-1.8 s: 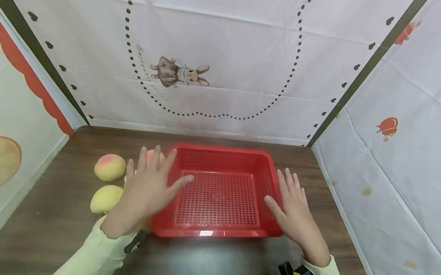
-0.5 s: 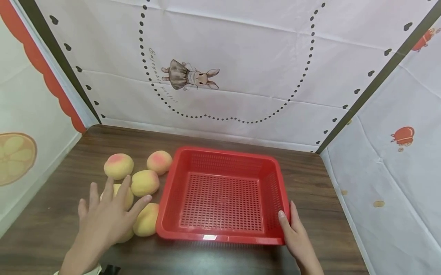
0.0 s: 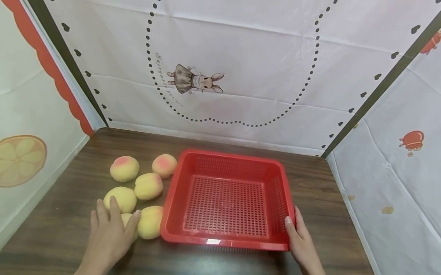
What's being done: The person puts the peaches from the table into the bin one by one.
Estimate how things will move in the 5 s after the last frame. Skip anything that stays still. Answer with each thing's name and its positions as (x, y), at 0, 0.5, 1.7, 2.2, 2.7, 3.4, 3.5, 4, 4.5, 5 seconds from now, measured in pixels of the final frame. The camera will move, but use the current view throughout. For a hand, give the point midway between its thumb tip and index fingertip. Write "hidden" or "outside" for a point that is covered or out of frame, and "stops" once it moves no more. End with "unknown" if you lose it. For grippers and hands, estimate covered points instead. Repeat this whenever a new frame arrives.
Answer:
yellow-pink peach: (125, 226) (125, 226) (124, 228) (124, 228) (122, 229) (123, 226) (124, 226) (123, 220) (125, 210) (132, 201)
left hand: (117, 202) (115, 202) (121, 208) (123, 209) (121, 210) (123, 208) (123, 208) (122, 202) (126, 195) (132, 187)

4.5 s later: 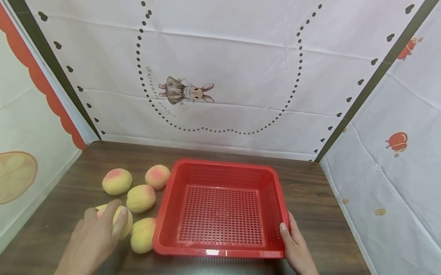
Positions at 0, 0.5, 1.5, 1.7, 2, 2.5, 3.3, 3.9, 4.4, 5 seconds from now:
yellow-pink peach: (115, 222) (122, 211) (148, 190) (155, 187) (166, 183) (183, 175) (191, 169) (193, 171) (193, 176) (194, 180)
left hand: (117, 206) (124, 198) (151, 187) (159, 181) (172, 175) (188, 172) (194, 167) (199, 167) (198, 171) (199, 175)

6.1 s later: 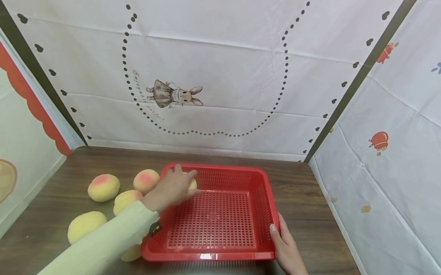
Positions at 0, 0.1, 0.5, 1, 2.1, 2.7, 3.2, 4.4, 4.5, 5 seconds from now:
yellow-pink peach: (184, 186) (185, 186) (186, 188) (186, 190) (187, 194) (187, 195) (186, 194) hidden hidden hidden
left hand: (191, 183) (192, 183) (193, 184) (193, 186) (193, 192) (191, 192) (190, 192) (194, 191) stops

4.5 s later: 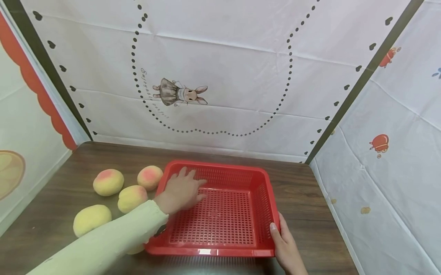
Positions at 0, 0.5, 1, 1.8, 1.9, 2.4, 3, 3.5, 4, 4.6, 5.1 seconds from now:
yellow peach: (92, 221) (92, 221) (92, 221) (92, 221) (92, 221) (92, 221) (92, 221) (94, 220) (93, 219) (92, 217) (88, 211)
left hand: (197, 188) (199, 185) (192, 180) (152, 178) (144, 178) (108, 187) (100, 204) (102, 208) (99, 209) (97, 207) (92, 204)

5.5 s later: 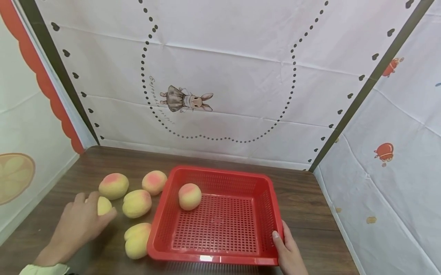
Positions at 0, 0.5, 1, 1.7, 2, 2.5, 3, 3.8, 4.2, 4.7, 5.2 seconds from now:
yellow peach: (94, 210) (105, 204) (119, 196) (137, 189) (146, 187) (162, 183) (177, 180) (200, 181) (209, 183) (214, 187) (216, 191)
left hand: (98, 203) (109, 200) (124, 192) (141, 187) (149, 184) (165, 180) (179, 178) (202, 180) (211, 182) (216, 187) (218, 191)

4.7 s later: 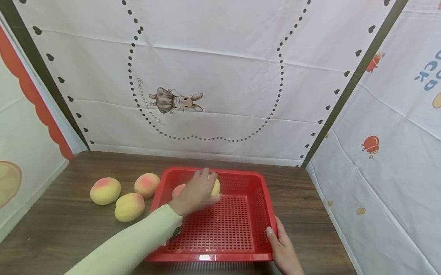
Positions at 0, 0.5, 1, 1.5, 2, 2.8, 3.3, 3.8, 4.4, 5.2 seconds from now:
yellow peach: (207, 187) (210, 190) (209, 193) (208, 196) (209, 198) (208, 200) (208, 200) (208, 200) (208, 200) hidden
left hand: (210, 187) (211, 190) (211, 192) (209, 197) (210, 197) (210, 198) (210, 199) (210, 199) (212, 198) (220, 195)

